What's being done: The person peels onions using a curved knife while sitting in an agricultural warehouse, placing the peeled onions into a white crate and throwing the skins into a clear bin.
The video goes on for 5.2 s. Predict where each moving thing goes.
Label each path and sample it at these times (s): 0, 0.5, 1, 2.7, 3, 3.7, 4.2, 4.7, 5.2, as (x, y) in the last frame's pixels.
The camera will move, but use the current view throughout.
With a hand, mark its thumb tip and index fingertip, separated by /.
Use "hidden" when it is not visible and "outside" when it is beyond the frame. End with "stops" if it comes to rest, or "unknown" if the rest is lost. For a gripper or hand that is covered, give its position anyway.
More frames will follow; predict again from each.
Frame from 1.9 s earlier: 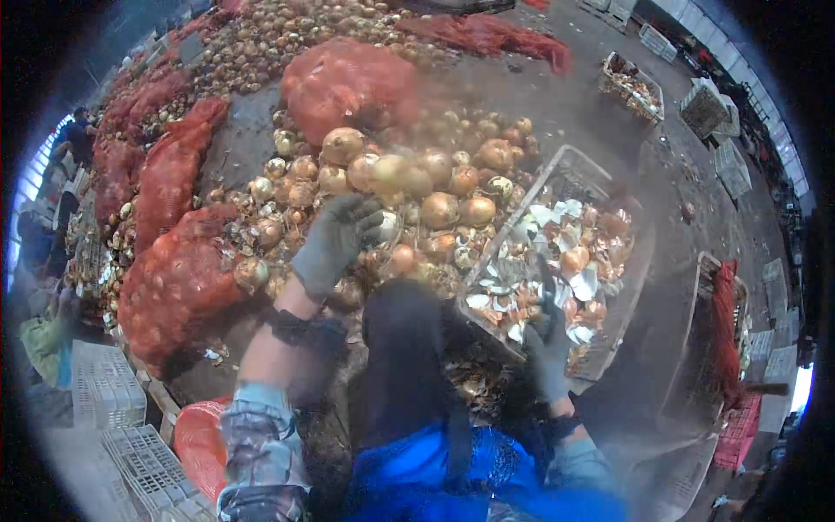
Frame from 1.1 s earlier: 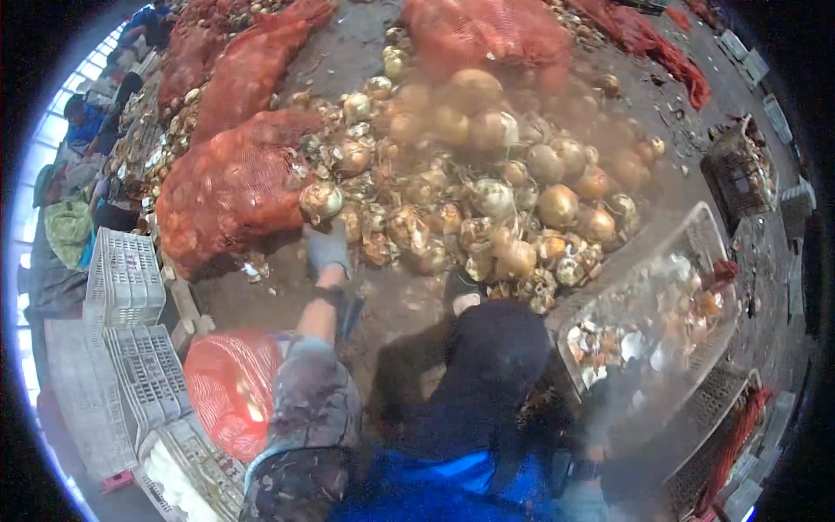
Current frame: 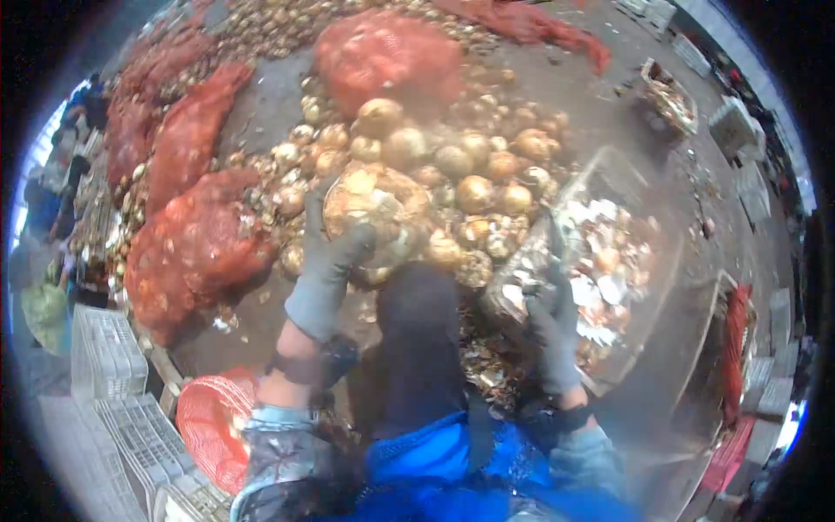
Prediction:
large yellow onion: (377, 217) (590, 398) (554, 373) (540, 355) (531, 357) (538, 368) (532, 344) (515, 380) (508, 375)
curved knife with wooden handle: (555, 254) (589, 311) (568, 369) (571, 372) (572, 379) (575, 372) (566, 364) (584, 363) (558, 367)
left hand: (362, 230)/(341, 191) (479, 336)/(535, 316) (477, 330)/(494, 302) (454, 295)/(488, 293) (431, 297)/(466, 286) (440, 307)/(478, 292) (463, 341)/(491, 311) (496, 327)/(517, 310) (492, 327)/(523, 307)
right hand: (528, 300)/(547, 270) (557, 363)/(569, 320) (579, 411)/(574, 392) (575, 413)/(575, 397) (570, 424)/(577, 401) (574, 427)/(579, 393) (574, 398)/(546, 370) (595, 401)/(591, 376) (587, 394)/(577, 371)

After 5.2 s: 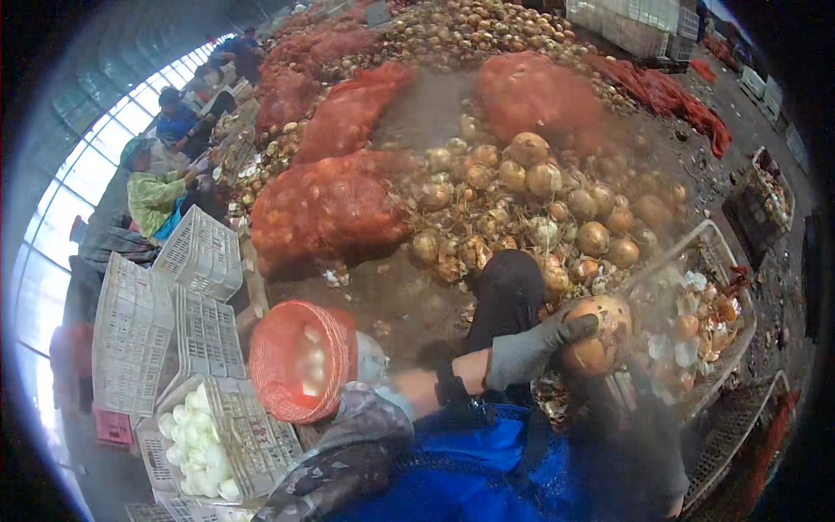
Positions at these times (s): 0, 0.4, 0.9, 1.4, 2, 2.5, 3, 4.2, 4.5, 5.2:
large yellow onion: (595, 334) (594, 326) (600, 328) (620, 339) (602, 324) (601, 343) (642, 383) (588, 351) (588, 355) (597, 353)
curved knife with wooden handle: (624, 389) (628, 385) (637, 381) (632, 401) hidden hidden hidden (620, 383) (609, 392) (604, 385)
left hand: (589, 311)/(614, 317) (578, 320)/(592, 337) (593, 352)/(599, 336) (603, 311)/(625, 342) (609, 323)/(588, 308) (599, 327)/(597, 330) (635, 378)/(649, 353) (585, 338)/(580, 333) (597, 357)/(574, 318) (614, 358)/(582, 322)
right hand: (640, 420)/(636, 400) (615, 418)/(624, 388) (628, 397)/(608, 390) (611, 431)/(622, 397) (614, 396)/(632, 377) (557, 448)/(567, 420) (660, 400)/(663, 388) (603, 409)/(620, 387) (603, 413)/(616, 399) (595, 397)/(612, 388)

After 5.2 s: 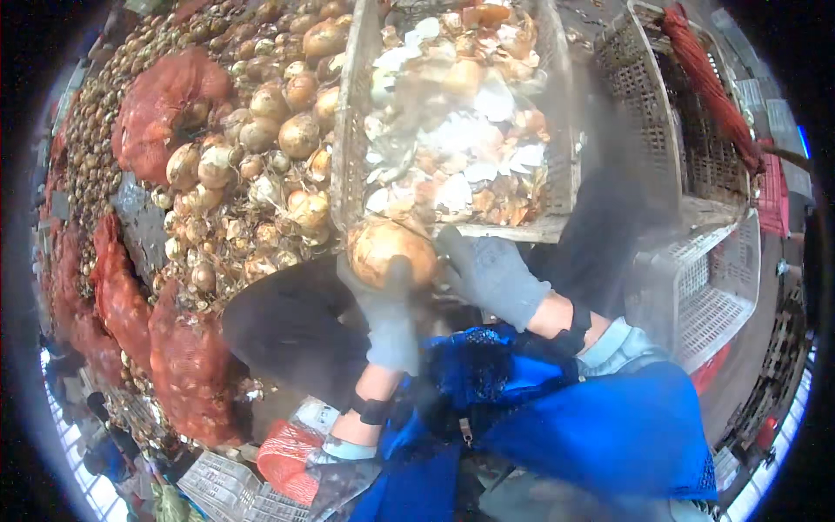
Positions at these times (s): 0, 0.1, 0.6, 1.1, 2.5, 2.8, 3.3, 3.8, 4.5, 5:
large yellow onion: (390, 254) (386, 257) (360, 261) (356, 273) (377, 270) (381, 267) (386, 265) (393, 262) (374, 257) (373, 257)
curved knife with wooden handle: (440, 254) (437, 257) (427, 241) (443, 231) (423, 276) (415, 285) (414, 270) (426, 266) (406, 256) (416, 247)
left hand: (400, 251)/(351, 241) (388, 257)/(343, 245) (305, 275)/(343, 233) (373, 306)/(298, 280) (328, 287)/(381, 250) (343, 284)/(393, 261) (365, 272)/(371, 247) (380, 267)/(364, 241) (344, 252)/(375, 236) (334, 253)/(375, 231)
right hand: (446, 275)/(452, 245) (449, 290)/(454, 257) (439, 267)/(440, 246) (443, 237)/(424, 247) (449, 312)/(446, 274) (444, 310)/(437, 280) (435, 302)/(428, 265) (445, 298)/(448, 264) (431, 281)/(431, 256) (424, 265)/(428, 244)

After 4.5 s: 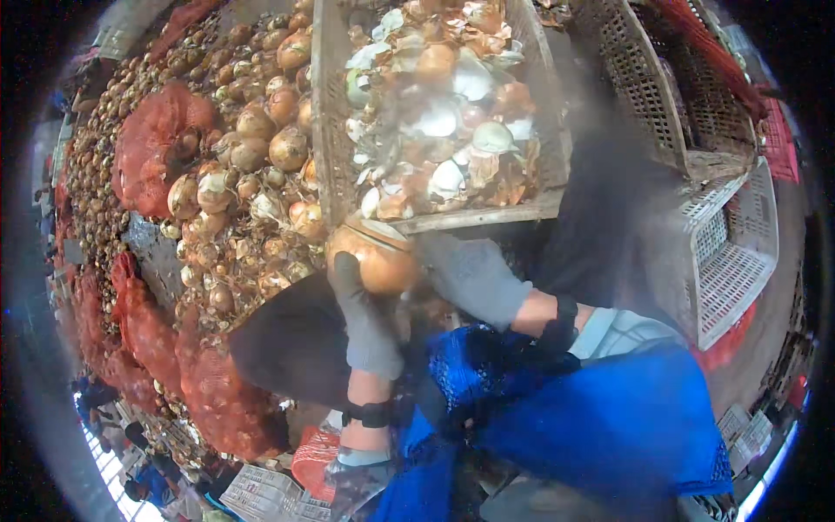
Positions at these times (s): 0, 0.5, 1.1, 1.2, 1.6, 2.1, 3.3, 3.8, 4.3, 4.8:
large yellow onion: (373, 256) (373, 256) (371, 275) (377, 293) (335, 311) (321, 268) (248, 261) (395, 319) (419, 335) (400, 320)
curved knife with wooden handle: (407, 251) (418, 240) (425, 226) (431, 239) (408, 234) (472, 288) (427, 325) (420, 264) (441, 311) (415, 267)
left hand: (340, 256)/(373, 234) (331, 258)/(373, 229) (311, 328)/(295, 250) (350, 341)/(271, 262) (330, 389)/(311, 285) (286, 348)/(325, 290) (311, 362)/(341, 293) (360, 380)/(368, 312) (335, 377)/(401, 307) (322, 355)/(379, 281)
right hand: (436, 273)/(433, 248) (428, 256)/(431, 235) (439, 242)/(401, 248) (448, 239)/(380, 254) (407, 331)/(385, 270) (474, 375)/(456, 309) (447, 382)/(430, 317) (467, 327)/(446, 246) (457, 363)/(440, 304) (443, 340)/(436, 241)

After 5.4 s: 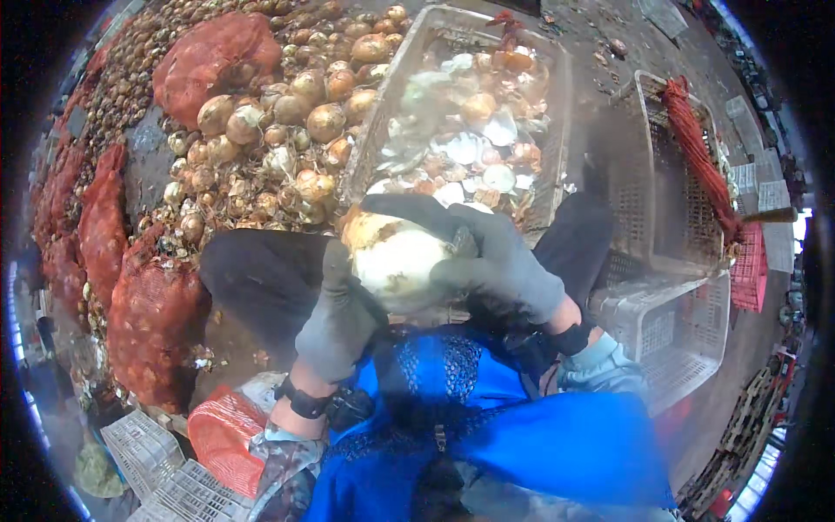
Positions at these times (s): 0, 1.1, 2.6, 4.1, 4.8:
large yellow onion: (398, 257) hidden (387, 259) (335, 226) (385, 258)
curved knife with wooden handle: (431, 215) (456, 246) (436, 279) (467, 176) (425, 218)
right hand: (431, 276)/(433, 227) (466, 274)/(482, 233) (445, 268)/(457, 255) (462, 216)/(488, 190) (433, 279)/(437, 225)

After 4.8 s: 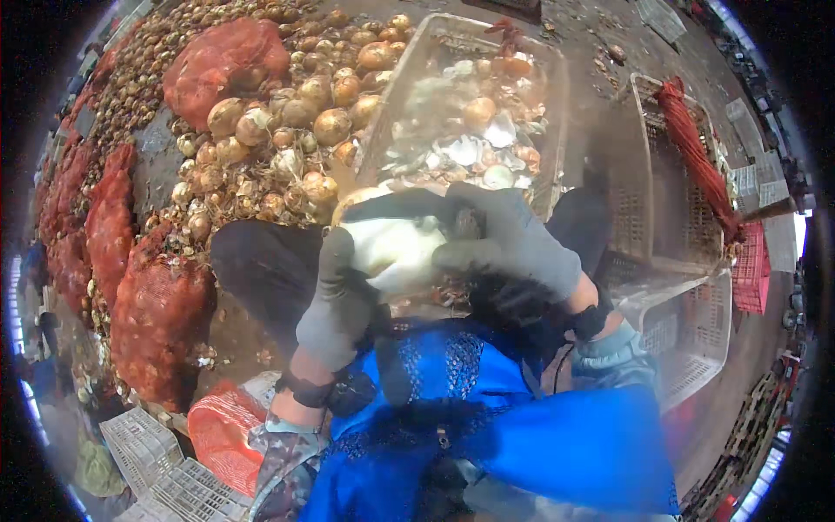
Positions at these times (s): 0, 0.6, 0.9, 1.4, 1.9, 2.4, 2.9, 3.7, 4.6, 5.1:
large yellow onion: (389, 243) (394, 241) (379, 231) (348, 232) (382, 246) (392, 242) (400, 247) (376, 227) (376, 236) (381, 239)
curved knife with wooden handle: (428, 206) (429, 210) (429, 269) (508, 161) (411, 196) (431, 196) (424, 224) (425, 272) (419, 204) (423, 204)
left hand: (311, 231)/(388, 212) (326, 224)/(404, 211) (324, 213)/(392, 194) (273, 231)/(335, 201) (314, 241)/(381, 213) (326, 230)/(392, 213) (342, 222)/(409, 213) (331, 222)/(376, 204) (306, 223)/(364, 200) (314, 216)/(383, 205)
right hand: (434, 262)/(439, 214) (434, 263)/(447, 216) (431, 289)/(444, 254) (495, 193)/(522, 170) (419, 262)/(434, 209) (433, 246)/(425, 229) (429, 259)/(443, 236) (405, 290)/(436, 257) (422, 259)/(431, 202) (423, 260)/(425, 207)

